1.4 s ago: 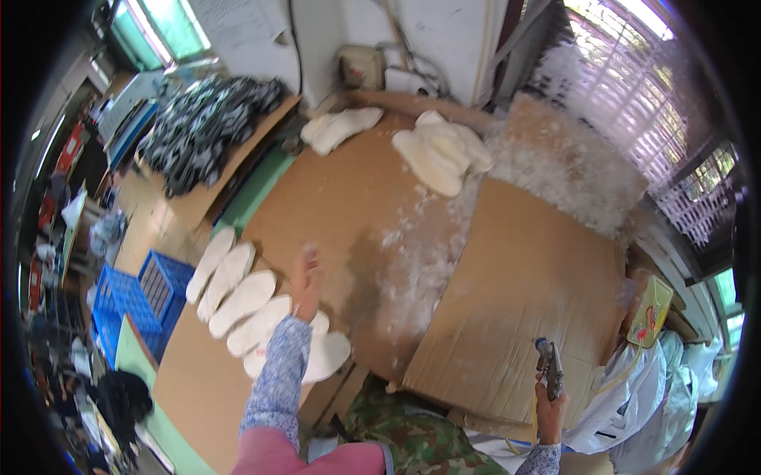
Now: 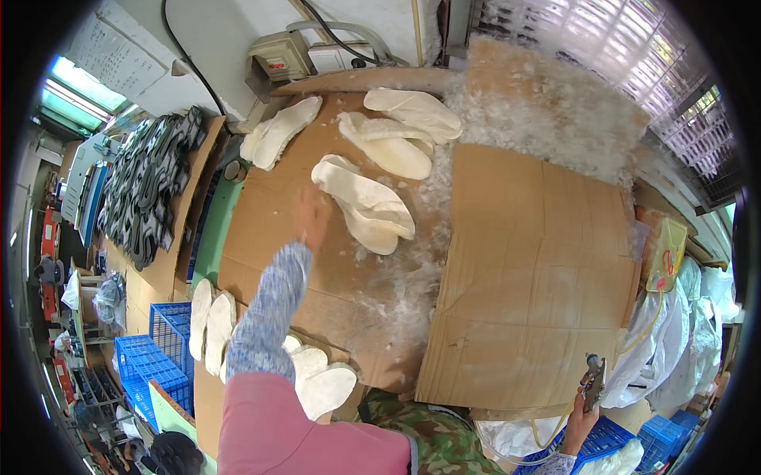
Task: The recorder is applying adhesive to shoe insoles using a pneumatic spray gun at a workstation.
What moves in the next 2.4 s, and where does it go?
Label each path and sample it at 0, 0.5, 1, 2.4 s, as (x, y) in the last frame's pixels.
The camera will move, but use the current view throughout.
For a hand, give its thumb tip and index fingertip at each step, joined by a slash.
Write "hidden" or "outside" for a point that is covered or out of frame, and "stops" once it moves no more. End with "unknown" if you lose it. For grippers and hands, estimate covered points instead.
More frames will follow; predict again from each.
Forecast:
metal pneumatic spray gun: (592, 380) (591, 407) (598, 381) (575, 378)
stack of white insoles: (360, 192) (400, 184) (534, 248) (519, 320)
left hand: (313, 210)/(313, 186) (334, 153)/(339, 131) (416, 102)/(442, 84) (456, 337)/(476, 315)
right hand: (580, 395)/(583, 385) (573, 414)/(578, 404) (584, 399)/(588, 391) (563, 397)/(575, 380)

